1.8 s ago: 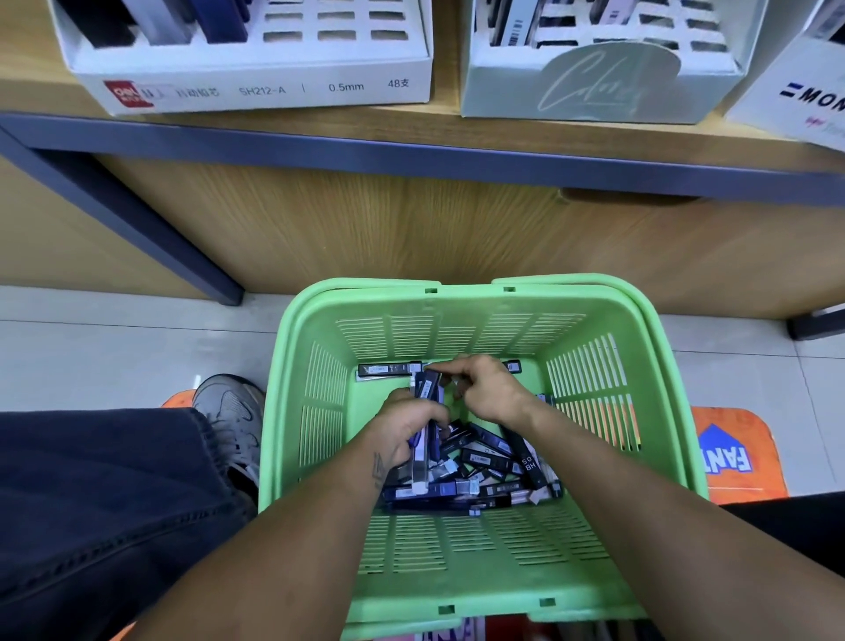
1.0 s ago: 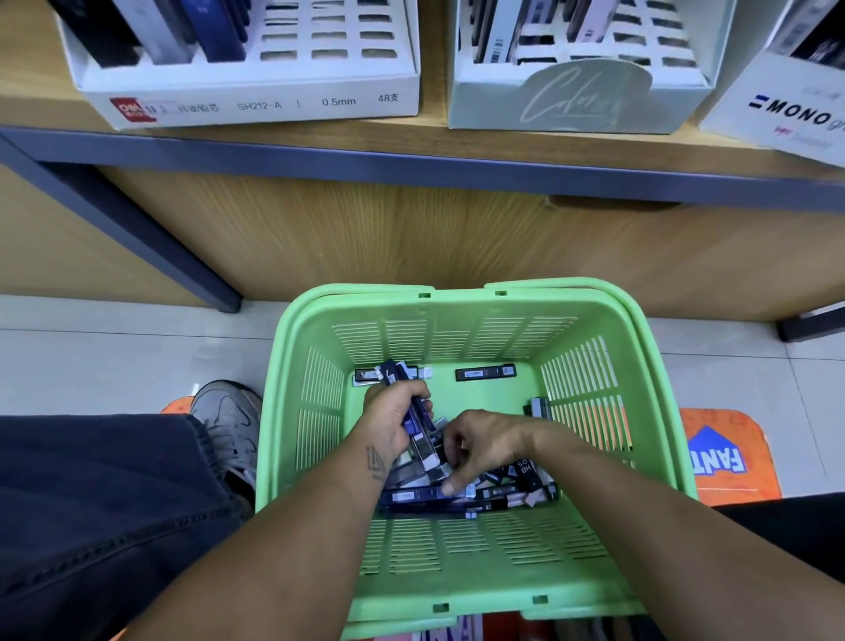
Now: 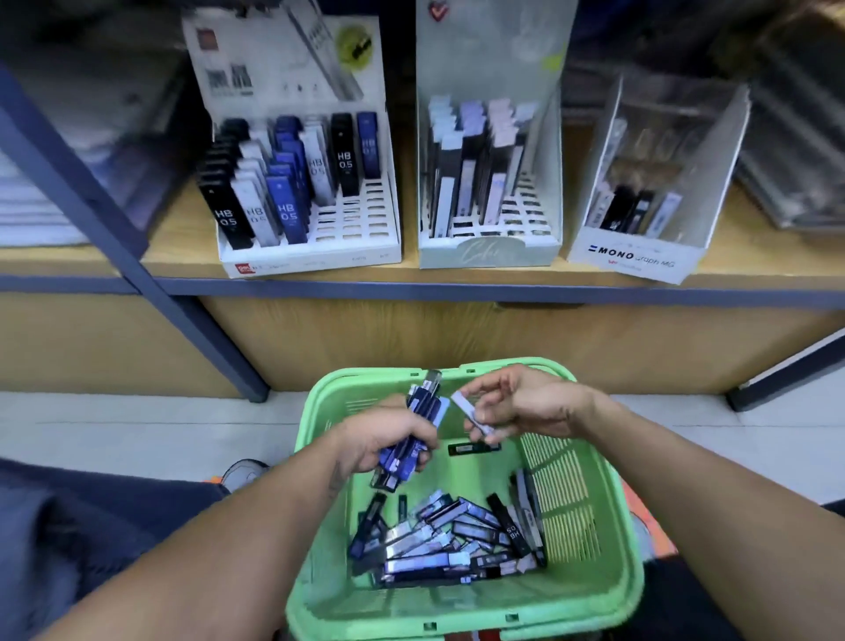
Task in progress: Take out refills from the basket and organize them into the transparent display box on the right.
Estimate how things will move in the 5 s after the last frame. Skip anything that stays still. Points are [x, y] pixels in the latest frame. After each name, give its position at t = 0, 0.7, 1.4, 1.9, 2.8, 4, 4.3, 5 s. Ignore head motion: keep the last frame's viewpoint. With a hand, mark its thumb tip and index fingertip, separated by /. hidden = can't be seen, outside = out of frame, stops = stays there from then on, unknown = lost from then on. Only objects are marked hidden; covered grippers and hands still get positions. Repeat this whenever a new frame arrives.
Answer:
bunch of lead refill cases: [411, 431] [495, 232] [537, 203] [545, 191] [548, 180] [407, 140] [376, 121] [405, 104]
white lead refill case: [471, 412] [575, 228] [616, 168] [627, 153] [622, 143] hidden hidden hidden
light blue lead refill case: [440, 411] [553, 181] [587, 150] [596, 140] [601, 119] [506, 75] [467, 96] [549, 100]
left hand: [434, 448]/[431, 438] [549, 258]/[528, 243] [591, 206]/[574, 211] [607, 202]/[563, 196] [602, 194]/[587, 185] [462, 117]/[464, 121] [433, 112]/[422, 115] [464, 96]/[455, 102]
right hand: [478, 419]/[459, 403] [608, 234]/[593, 222] [654, 168]/[639, 143] [668, 141]/[653, 122] [636, 138]/[632, 122] [529, 112]/[520, 89] [488, 155]/[483, 117] [552, 100]/[538, 84]

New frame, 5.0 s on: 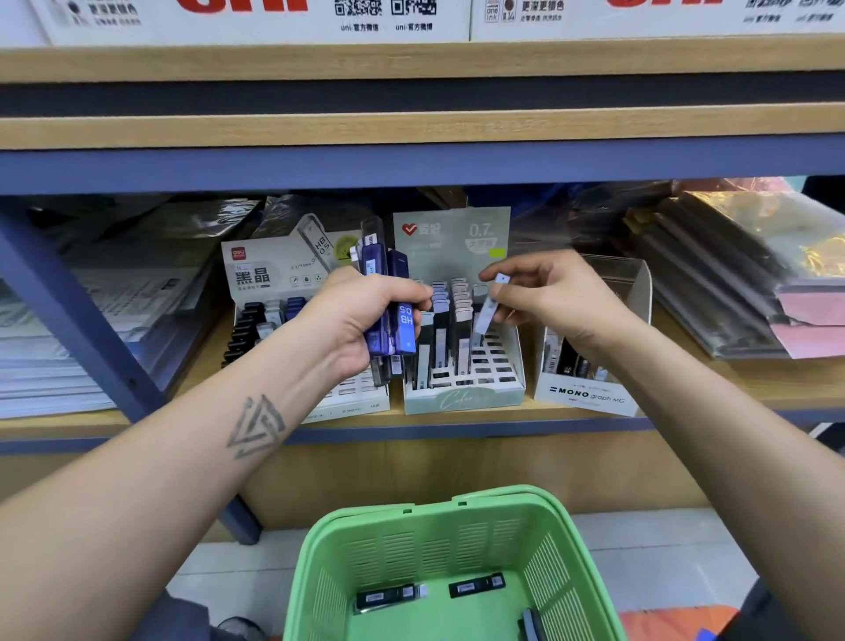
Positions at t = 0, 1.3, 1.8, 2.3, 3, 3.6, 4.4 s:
bunch of lead refill cases: [385, 307] [510, 341] [515, 354] [503, 367] [333, 305] [253, 303] [274, 309]
light blue lead refill case: [490, 304] [623, 355] [625, 359] [618, 359] [608, 360] stops
dark blue HB refill case: hidden hidden hidden [519, 384] [382, 289] [363, 312] [358, 315]
left hand: [429, 302]/[423, 300] [556, 354]/[543, 343] [561, 365]/[553, 357] [556, 370]/[552, 358] [366, 262]/[364, 279] [286, 286]/[281, 285] [312, 293]/[313, 294]
right hand: [496, 294]/[485, 282] [626, 349]/[620, 342] [643, 354]/[629, 351] [526, 327]/[540, 335] [385, 296]/[383, 293] [362, 287]/[360, 282] [369, 298]/[364, 292]

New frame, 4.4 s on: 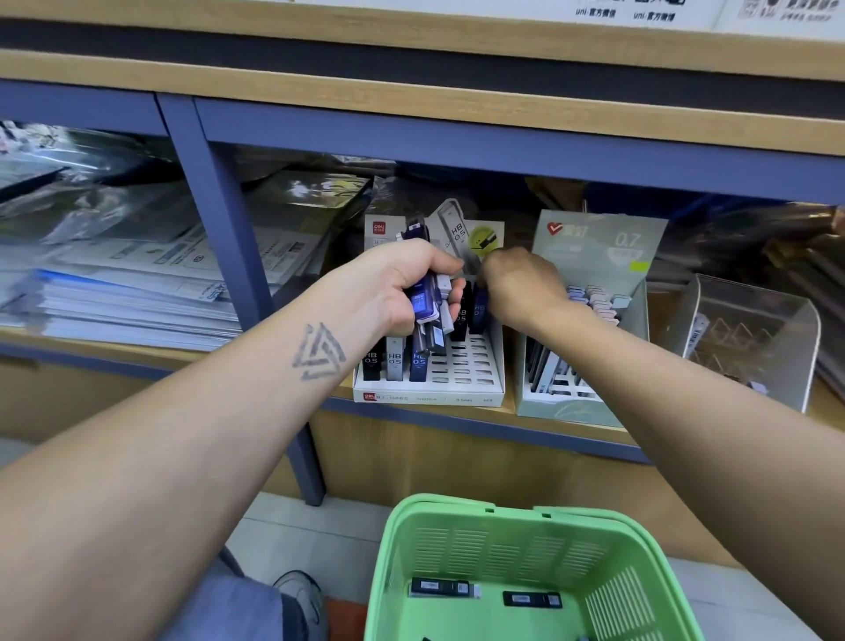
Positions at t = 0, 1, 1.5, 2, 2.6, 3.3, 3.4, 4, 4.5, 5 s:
bunch of lead refill cases: [424, 288] [440, 301] [547, 332] [666, 369] [668, 395] [664, 404] [660, 406] [620, 382] [626, 377] [642, 380]
dark blue HB refill case: [481, 307] hidden hidden [501, 309] stops
light blue lead refill case: hidden [500, 282] [623, 350] [801, 388] [777, 408] hidden hidden hidden hidden [789, 406]
white lead refill case: hidden hidden hidden hidden hidden hidden [687, 424] [703, 364] [700, 398] [772, 352]
left hand: [463, 278]/[464, 279] [476, 298]/[491, 306] [579, 339]/[587, 336] [701, 380]/[712, 381] [702, 408]/[710, 401] [703, 419]/[714, 413] [697, 421]/[711, 416] [676, 369]/[668, 384] [676, 383]/[674, 387] [670, 392]/[686, 383]
right hand: [498, 292]/[491, 284] [519, 278]/[512, 266] [636, 368]/[607, 337] [800, 385]/[809, 366] [769, 409]/[773, 398] [729, 375]/[722, 370] [704, 383]/[693, 380] [723, 378]/[725, 366] [693, 428]/[675, 380] [767, 333]/[766, 311]

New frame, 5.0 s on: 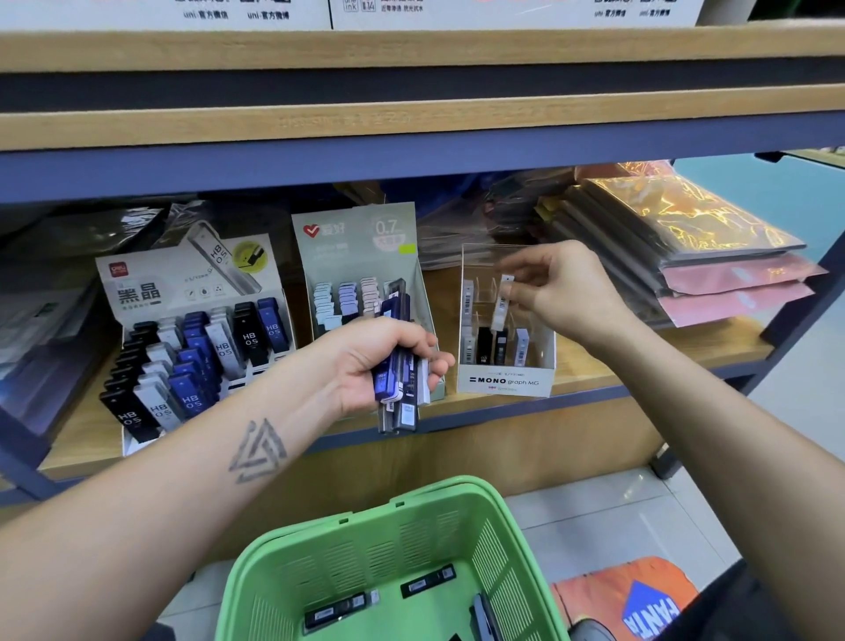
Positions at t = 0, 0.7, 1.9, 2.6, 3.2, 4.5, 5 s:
bunch of lead refill cases: [400, 359] [403, 349] [381, 344] [394, 346] [408, 350] [400, 341] [398, 343]
white lead refill case: [502, 303] [479, 291] hidden [467, 303] stops
white lead refill case: hidden [427, 370] [414, 361] [482, 269] [499, 280] [482, 237] [472, 260]
black HB refill case: hidden hidden [401, 376] [412, 383] [425, 386] [417, 377] [415, 379]
left hand: [425, 363]/[436, 351] [428, 354]/[437, 338] [410, 347]/[427, 343] [425, 353]/[435, 338] [437, 358]/[447, 342] [430, 347]/[440, 334] [429, 347]/[438, 334]
right hand: [501, 286]/[499, 267] [481, 279]/[486, 266] [414, 346]/[404, 325] [482, 278]/[485, 265] [493, 265]/[498, 264] [487, 220]/[484, 212] [482, 248]/[476, 237]

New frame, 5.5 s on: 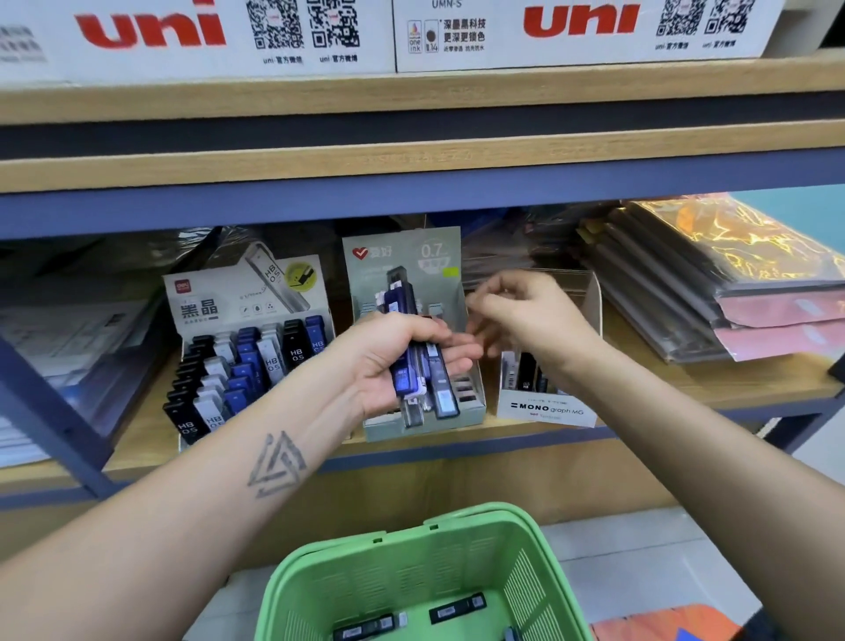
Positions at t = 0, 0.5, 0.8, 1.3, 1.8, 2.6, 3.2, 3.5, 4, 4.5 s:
bunch of lead refill cases: [417, 348] [320, 329] [276, 354] [231, 365] [211, 346] [213, 345] [271, 363] [232, 353] [188, 350] [159, 343]
black HB refill case: [441, 381] [369, 327] [333, 309] [322, 333] [303, 344] [291, 362] [281, 364] [275, 365] [264, 368] [264, 368]
dark blue HB refill case: hidden hidden hidden hidden hidden hidden [297, 356] [310, 335] [268, 322] [280, 309]
left hand: [448, 346]/[460, 339] [352, 301]/[352, 304] [314, 311]/[312, 330] [249, 341]/[250, 337] [230, 334]/[237, 332] [229, 338]/[240, 336] [284, 358]/[306, 343] [256, 339]/[262, 340] [241, 332]/[239, 335] [195, 296]/[182, 310]
right hand: [470, 301]/[472, 306] [385, 349]/[383, 332] [346, 317]/[339, 303] [332, 314]/[327, 302] [295, 332]/[290, 319] [310, 339]/[299, 341] [292, 335]/[293, 329] [286, 328]/[282, 320] [257, 348]/[261, 315] [284, 288]/[283, 271]

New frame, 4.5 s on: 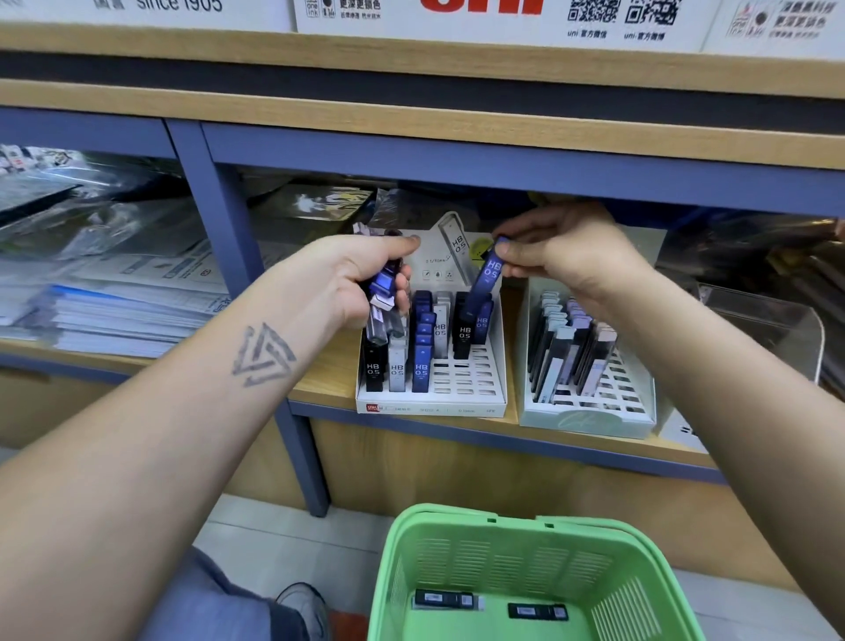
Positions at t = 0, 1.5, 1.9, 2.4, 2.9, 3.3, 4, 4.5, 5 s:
bunch of lead refill cases: [383, 288] [387, 290] [387, 288] [406, 301] [422, 301] [407, 288] [436, 305] stops
dark blue HB refill case: [485, 280] [441, 316] [436, 318] hidden hidden hidden hidden hidden hidden
dark blue HB refill case: hidden [392, 280] [391, 279] [421, 294] [487, 300] [473, 278] [490, 325] stops
left hand: [418, 253]/[411, 263] [409, 262]/[414, 265] [410, 262]/[415, 265] [445, 278]/[448, 286] [466, 273]/[468, 292] [440, 276]/[444, 277] [448, 285]/[447, 283] [447, 279]/[446, 280] [462, 280]/[465, 287]
right hand: [496, 260]/[495, 245] [455, 318]/[431, 313] [447, 323]/[422, 305] [449, 264]/[441, 272] [475, 272]/[472, 260] [479, 287]/[477, 268] [500, 307]/[497, 300] [499, 308]/[487, 302] [461, 291]/[461, 306]

